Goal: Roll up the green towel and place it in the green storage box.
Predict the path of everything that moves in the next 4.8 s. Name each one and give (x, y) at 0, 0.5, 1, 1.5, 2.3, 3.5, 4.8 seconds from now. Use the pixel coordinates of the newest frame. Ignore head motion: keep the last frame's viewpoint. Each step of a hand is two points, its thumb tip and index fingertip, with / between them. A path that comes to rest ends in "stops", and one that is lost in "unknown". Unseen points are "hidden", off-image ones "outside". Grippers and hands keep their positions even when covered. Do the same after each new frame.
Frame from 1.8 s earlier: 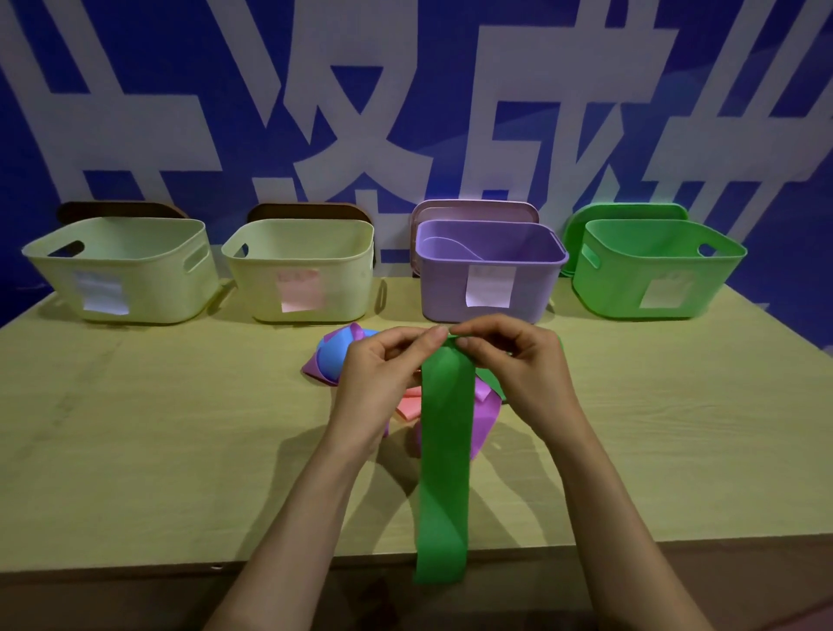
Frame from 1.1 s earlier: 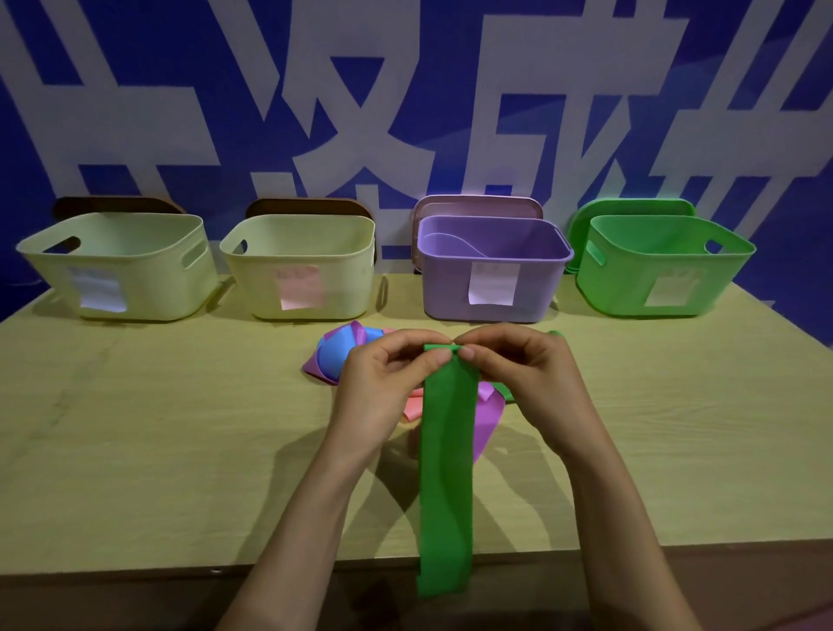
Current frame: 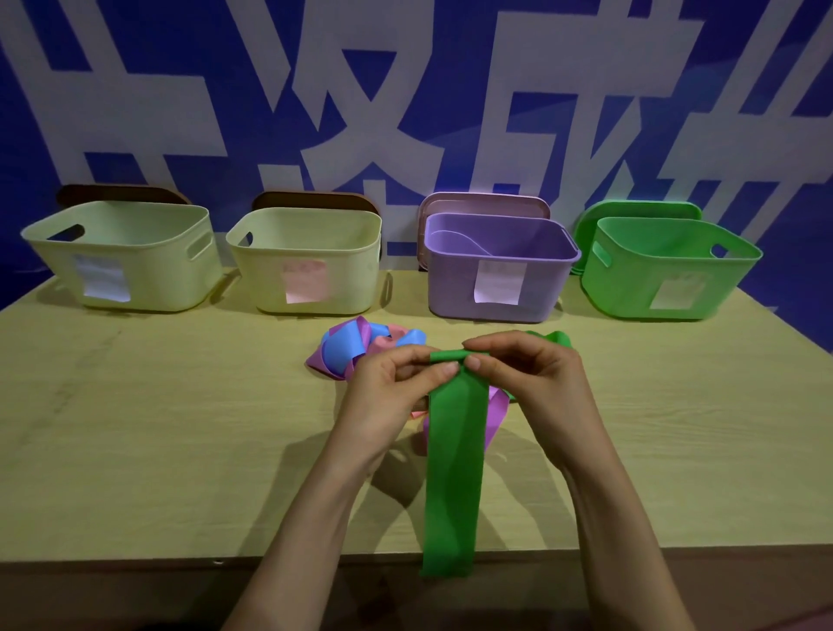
green towel strip: (454, 458) (452, 462) (452, 458) (450, 460) (455, 452) (454, 431) (454, 409)
left hand: (453, 368)/(460, 356) (451, 365)/(457, 350) (459, 377)/(461, 361) (455, 372)/(454, 357) (463, 387)/(462, 368) (459, 376)/(463, 362) (457, 378)/(461, 361)
right hand: (468, 362)/(467, 345) (462, 372)/(463, 337) (471, 368)/(468, 354) (466, 382)/(466, 352) (470, 384)/(471, 361) (469, 393)/(469, 360) (470, 384)/(472, 342)

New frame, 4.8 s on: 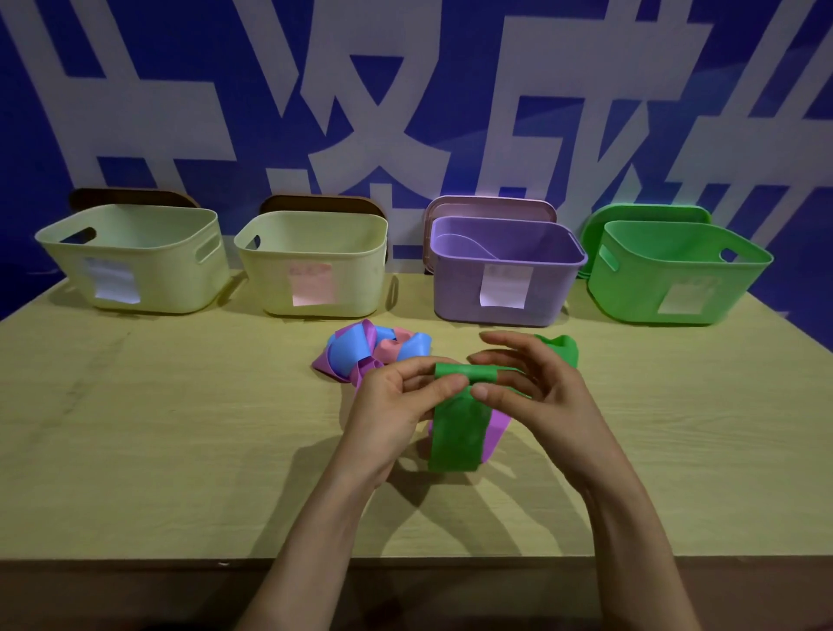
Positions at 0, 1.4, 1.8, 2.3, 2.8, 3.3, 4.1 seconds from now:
green towel strip: (459, 414) (463, 418) (462, 407) (457, 404) (458, 404) (465, 395) (465, 390)
right hand: (476, 388)/(478, 346) (479, 376)/(467, 380) (484, 366)/(479, 357) (472, 399)/(477, 373) (473, 373)/(466, 377) (478, 382)/(477, 360) (474, 375)/(471, 374)

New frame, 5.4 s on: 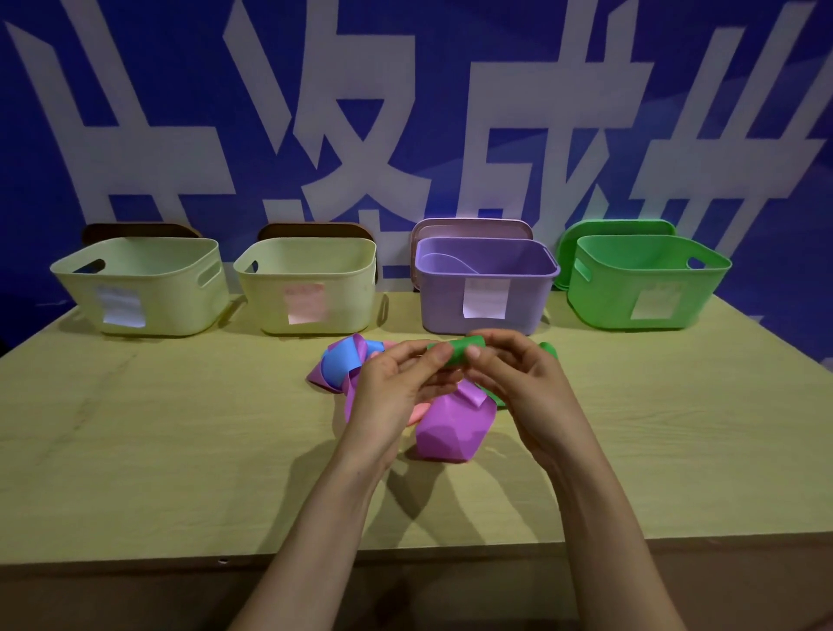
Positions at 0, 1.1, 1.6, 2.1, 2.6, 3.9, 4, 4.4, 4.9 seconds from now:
green towel strip: (459, 350) (589, 171) (621, 238) (609, 299) (604, 304) hidden hidden hidden hidden
purple towel strip: (457, 422) (457, 422) (457, 422) (457, 422) (457, 422) (457, 422) (457, 422) (457, 422) (472, 442)
left hand: (450, 346)/(454, 346) (580, 188)/(583, 178) (616, 232)/(618, 238) (613, 260)/(594, 283) (614, 260)/(599, 284) (425, 255)/(418, 243) (412, 289)/(408, 279) (427, 397)/(422, 375) (410, 391)/(421, 389)
right hand: (466, 353)/(468, 336) (587, 170)/(599, 159) (616, 236)/(626, 234) (602, 296)/(613, 294) (602, 301)/(610, 298) (455, 228)/(453, 220) (430, 278)/(429, 269) (435, 390)/(438, 378) (471, 391)/(470, 393)

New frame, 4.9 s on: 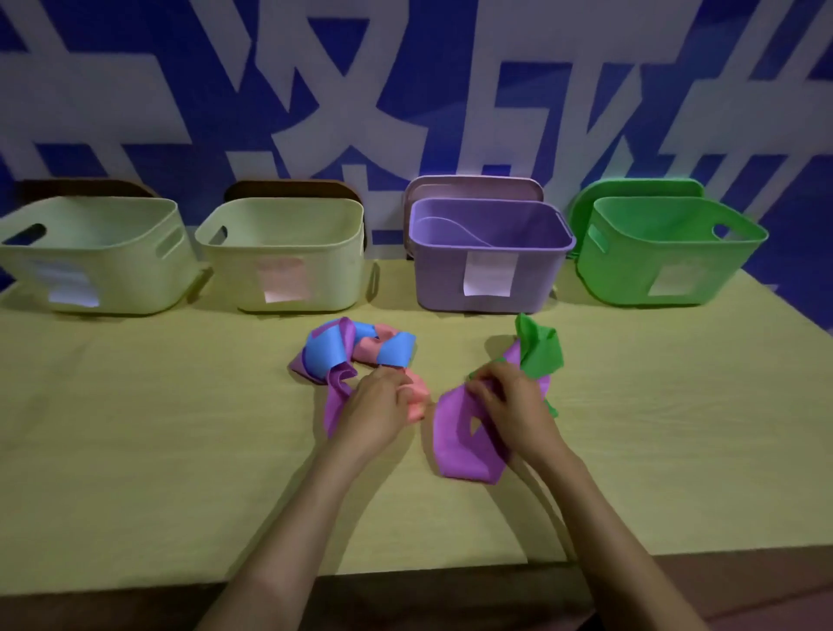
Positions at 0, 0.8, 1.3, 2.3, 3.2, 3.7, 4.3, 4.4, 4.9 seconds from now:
green towel strip: (538, 351) (440, 384) (437, 409) (441, 373) (458, 348) (451, 335) (453, 267) (461, 259) (437, 249)
purple towel strip: (471, 429) (468, 215) (483, 295) (458, 347) (447, 338) (463, 306) (429, 282) (434, 275) (450, 188)
left hand: (405, 385)/(418, 381) (402, 256)/(411, 262) (447, 377)/(460, 357) (427, 327)/(398, 322) (431, 325)/(429, 335) (390, 315)/(406, 316) (388, 216)/(396, 222) (390, 215)/(392, 221) (387, 260)/(409, 259)
right hand: (473, 385)/(473, 387) (531, 152)/(517, 170) (510, 193)/(496, 197) (438, 332)/(439, 325) (463, 297)/(468, 303) (512, 275)/(506, 275) (463, 236)/(460, 215) (467, 203)/(463, 197) (508, 163)/(497, 137)

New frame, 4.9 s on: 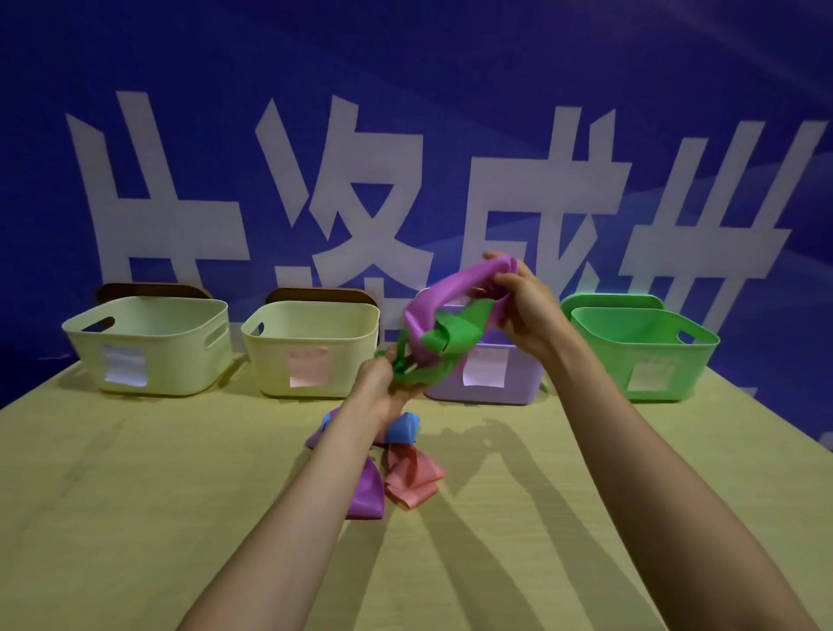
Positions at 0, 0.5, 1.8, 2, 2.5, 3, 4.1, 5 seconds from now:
green towel strip: (440, 345) (405, 396) (448, 387) (451, 383) (467, 366) (458, 359) (456, 352) (460, 349)
purple towel strip: (449, 297) (434, 422) (509, 454) stops
left hand: (399, 350)/(417, 349) (409, 334)/(416, 346) (438, 317)/(436, 315) (424, 359)/(410, 347) (406, 338)/(416, 333) (391, 341)/(401, 335) (406, 337)/(406, 350) (396, 321)/(412, 342)
right hand: (490, 280)/(481, 263) (434, 374)/(430, 350) (458, 354)/(451, 340) (478, 322)/(473, 320) (504, 314)/(498, 306) (507, 298)/(488, 313) (538, 310)/(530, 320) (527, 322)/(521, 316)

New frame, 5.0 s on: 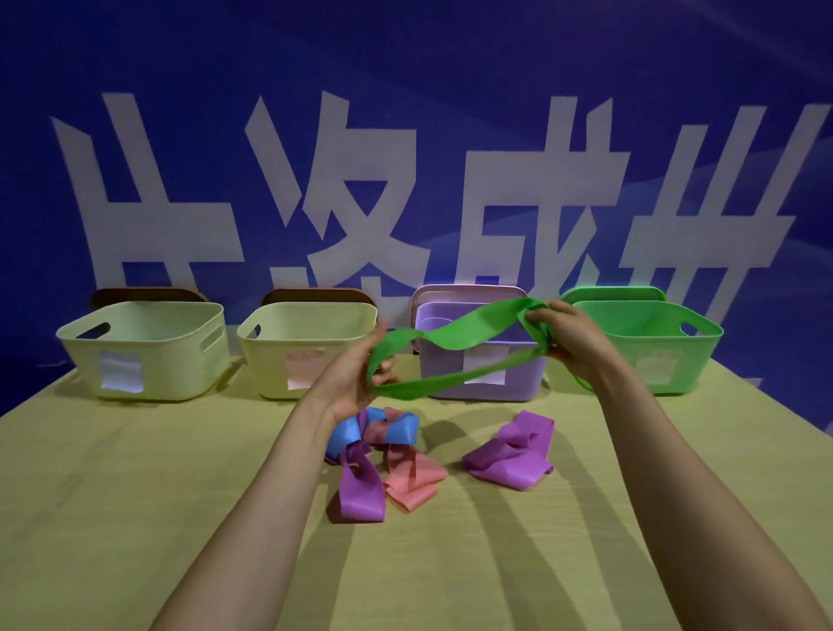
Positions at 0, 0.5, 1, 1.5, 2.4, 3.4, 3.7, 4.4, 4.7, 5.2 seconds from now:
green towel strip: (458, 347) (465, 370) (436, 368) (448, 377) (456, 317) (441, 513) (438, 520) stops
left hand: (391, 321)/(409, 342) (419, 327)/(423, 321) (446, 302)/(449, 299) (442, 298)/(433, 294) (458, 382)/(453, 374) (443, 498)/(439, 485) (446, 469)/(429, 435) (441, 429)/(441, 416) (441, 427)/(443, 419) (444, 424)/(449, 427)
right hand: (526, 318)/(520, 313) (539, 333)/(523, 327) (483, 282)/(464, 292) (454, 290)/(449, 290) (477, 225)/(469, 225) (445, 391)/(439, 393) (447, 397)/(439, 397) (452, 424)/(440, 406) (454, 430)/(438, 417) (453, 421)/(443, 426)

